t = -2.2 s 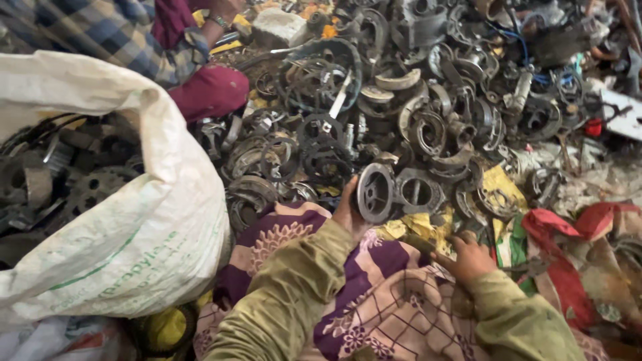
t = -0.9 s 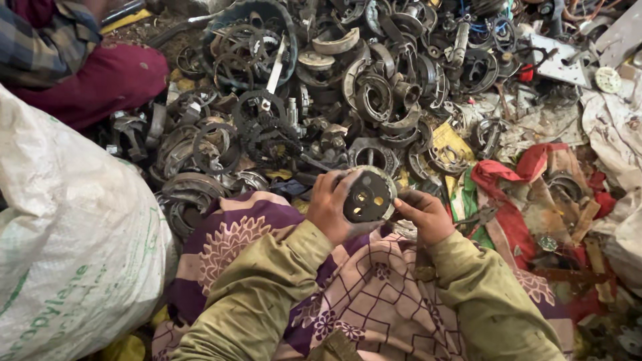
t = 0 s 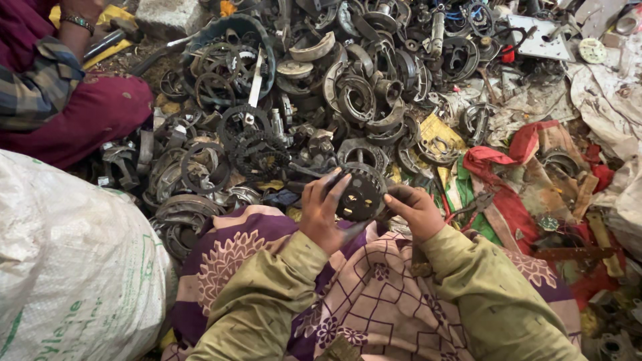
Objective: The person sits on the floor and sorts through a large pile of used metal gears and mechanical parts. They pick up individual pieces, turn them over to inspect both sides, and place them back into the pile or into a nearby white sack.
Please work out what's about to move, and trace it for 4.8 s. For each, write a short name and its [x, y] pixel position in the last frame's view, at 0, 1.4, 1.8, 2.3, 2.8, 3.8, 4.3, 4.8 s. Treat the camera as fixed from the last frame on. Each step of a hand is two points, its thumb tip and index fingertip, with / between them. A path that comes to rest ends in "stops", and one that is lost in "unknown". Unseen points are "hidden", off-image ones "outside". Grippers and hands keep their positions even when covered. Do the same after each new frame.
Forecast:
round toothed metal clutch hub: [358, 196] [361, 196] [360, 198] [346, 193] [323, 183] [326, 185] [330, 188] [355, 201]
left hand: [368, 218]/[348, 174] [359, 233]/[357, 182] [363, 234]/[356, 183] [349, 211]/[328, 168] [292, 173]/[321, 163] [294, 173]/[327, 165] [301, 174]/[329, 166] [347, 198]/[352, 184]
right hand: [389, 198]/[379, 198] [393, 184]/[387, 185] [387, 186]/[386, 186] [393, 183]/[388, 187] [392, 184]/[381, 190] [374, 202]/[378, 197] [376, 199]/[376, 191] [359, 242]/[370, 165]

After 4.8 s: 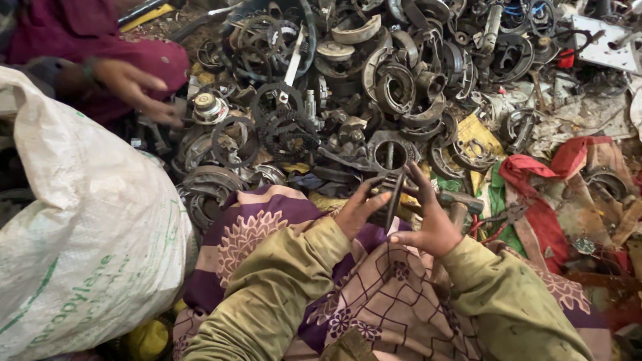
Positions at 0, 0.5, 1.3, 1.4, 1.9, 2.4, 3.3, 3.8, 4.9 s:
round toothed metal clutch hub: [391, 200] [453, 193] [433, 196] [426, 199] [421, 202] [421, 198] [404, 200] [374, 190] [368, 190]
left hand: [383, 195]/[390, 181] [376, 185]/[388, 185] [413, 224]/[414, 201] [415, 225]/[415, 202] [406, 221]/[404, 206] [409, 220]/[402, 184] [412, 232]/[394, 168] [347, 166]/[381, 170] [339, 164]/[373, 164]
right hand: [390, 242]/[414, 165] [509, 177]/[453, 158] [481, 177]/[429, 168] [469, 178]/[423, 172] [460, 181]/[419, 179] [464, 180]/[419, 176] [427, 208]/[418, 167] [452, 182]/[424, 167] [394, 222]/[398, 175]

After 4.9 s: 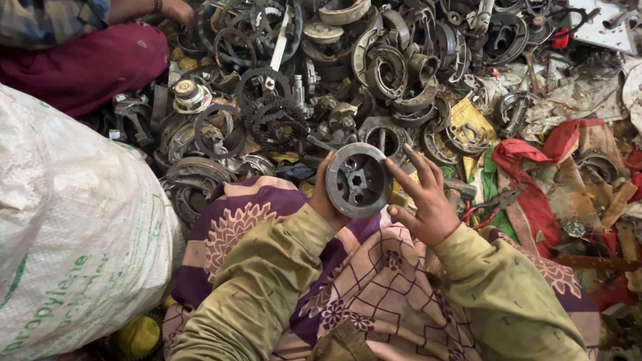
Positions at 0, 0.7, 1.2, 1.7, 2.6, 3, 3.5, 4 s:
round toothed metal clutch hub: [358, 180] [366, 174] [381, 175] [362, 170] [387, 183] [389, 192] [371, 175] [362, 160]
left hand: [327, 154]/[363, 152] [372, 179]/[352, 158] [356, 170]/[368, 174] [352, 170]/[357, 164] [387, 203]/[382, 180] [395, 217]/[378, 198] [354, 170]/[373, 171] [326, 161]/[355, 157]
right hand: [385, 212]/[389, 164] [385, 207]/[388, 182] [413, 186]/[406, 173] [411, 204]/[394, 174] [431, 199]/[415, 171] [420, 202]/[404, 168] [402, 203]/[382, 172] [415, 201]/[392, 169]

